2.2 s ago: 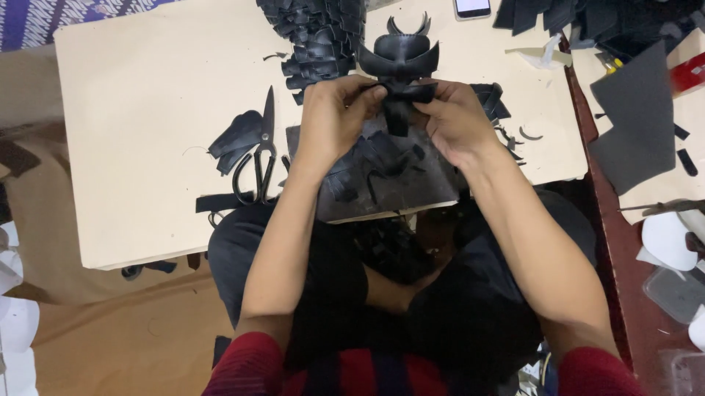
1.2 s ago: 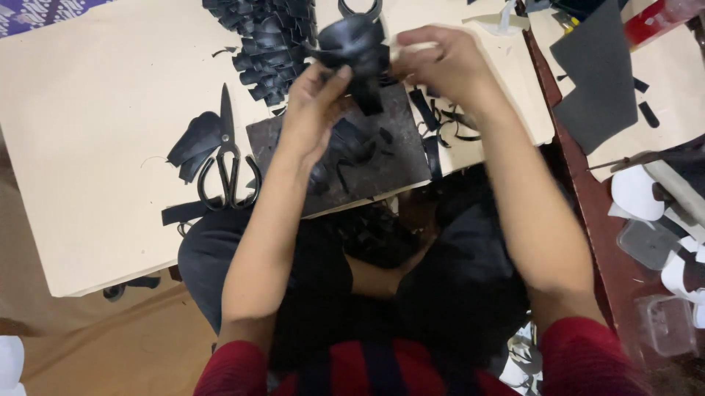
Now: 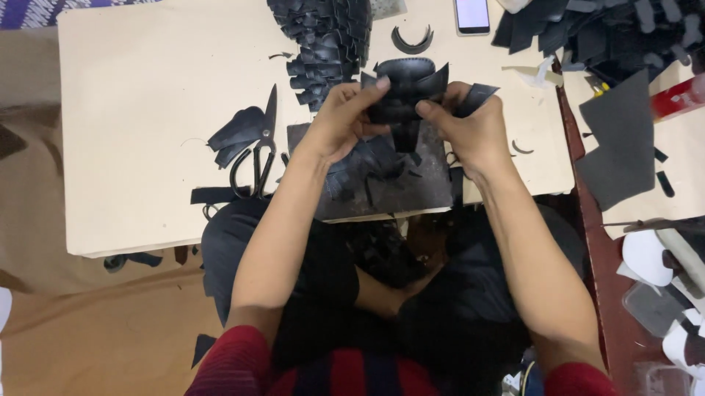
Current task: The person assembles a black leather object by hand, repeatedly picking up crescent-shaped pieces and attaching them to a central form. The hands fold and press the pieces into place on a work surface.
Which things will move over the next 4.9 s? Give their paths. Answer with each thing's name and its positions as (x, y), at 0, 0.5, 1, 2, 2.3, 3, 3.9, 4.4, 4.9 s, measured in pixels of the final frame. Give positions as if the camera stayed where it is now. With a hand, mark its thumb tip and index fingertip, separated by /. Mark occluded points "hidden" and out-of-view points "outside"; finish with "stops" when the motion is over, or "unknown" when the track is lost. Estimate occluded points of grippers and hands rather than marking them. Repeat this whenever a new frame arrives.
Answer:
woven black leather sandal upper: (405, 93) (409, 91) (417, 65) (395, 60) (386, 77) (387, 59) (383, 57) (392, 61) (405, 74)
short black leather strap: (474, 99) (482, 95) (491, 90) (463, 105) (452, 108) (433, 111) (434, 112) (432, 112) (438, 113)
left hand: (387, 86)/(392, 97) (399, 119)/(400, 86) (403, 101)/(404, 80) (406, 92)/(401, 86) (406, 110)/(392, 97) (392, 97)/(392, 90) (394, 95)/(391, 98) (394, 99)/(389, 91) (404, 108)/(409, 100)
right hand: (421, 105)/(437, 109) (429, 100)/(444, 109) (434, 86)/(441, 79) (417, 97)/(419, 97) (405, 98)/(410, 99) (429, 105)/(406, 101) (412, 98)/(415, 85) (411, 99)/(411, 94) (414, 106)/(412, 107)

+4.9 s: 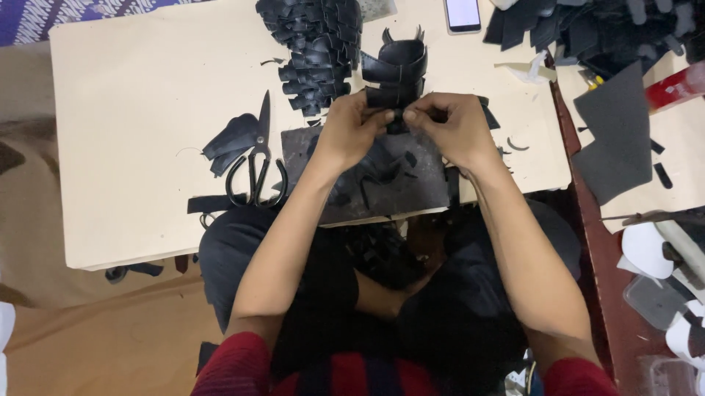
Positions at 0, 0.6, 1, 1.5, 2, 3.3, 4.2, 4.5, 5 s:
woven black leather sandal upper: (394, 77) (383, 61) (392, 67) (403, 51) (415, 54) (405, 49) (390, 50) (392, 51) (386, 53)
short black leather strap: (430, 114) (427, 109) (423, 111) (416, 107) (422, 102) (421, 93) (405, 90) stops
left hand: (396, 111)/(400, 102) (394, 100)/(390, 98) (387, 98)/(386, 97) (379, 88)/(380, 85) (389, 99)/(393, 87) (385, 93)/(393, 84) (380, 91)/(368, 96) (387, 92)/(382, 93) (396, 102)/(392, 87)
right hand: (405, 108)/(404, 109) (398, 98)/(402, 96) (399, 100)/(402, 102) (397, 102)/(395, 93) (404, 94)/(412, 94) (417, 99)/(414, 97) (406, 90)/(409, 82) (402, 86)/(401, 85) (403, 96)/(410, 93)

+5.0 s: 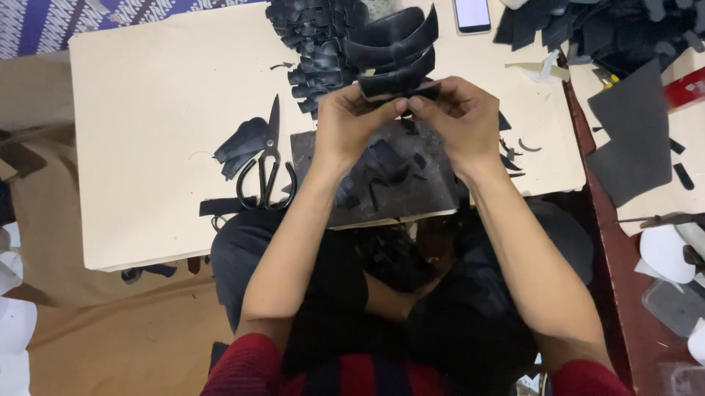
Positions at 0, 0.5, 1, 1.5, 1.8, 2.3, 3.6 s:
woven black leather sandal upper: (394, 57) (383, 74) (386, 90) (390, 94) (399, 85) (343, 69) (330, 50)
short black leather strap: (413, 95) (404, 108) (396, 127) (399, 118) (400, 114) hidden hidden
T-shaped black leather piece: (386, 160) (386, 160) (386, 160) (386, 160) (386, 160) (386, 160) (381, 111)
left hand: (405, 105)/(400, 91) (380, 86)/(389, 79) (386, 94)/(365, 117) (417, 139)/(401, 96) (411, 127)/(400, 102) (298, 83)/(268, 66) (372, 107)/(379, 93)
right hand: (412, 99)/(419, 96) (408, 105)/(426, 108) (400, 117)/(428, 128) (401, 120)/(412, 102) (412, 105)/(415, 100) (361, 83)/(355, 83) (394, 107)/(393, 92)

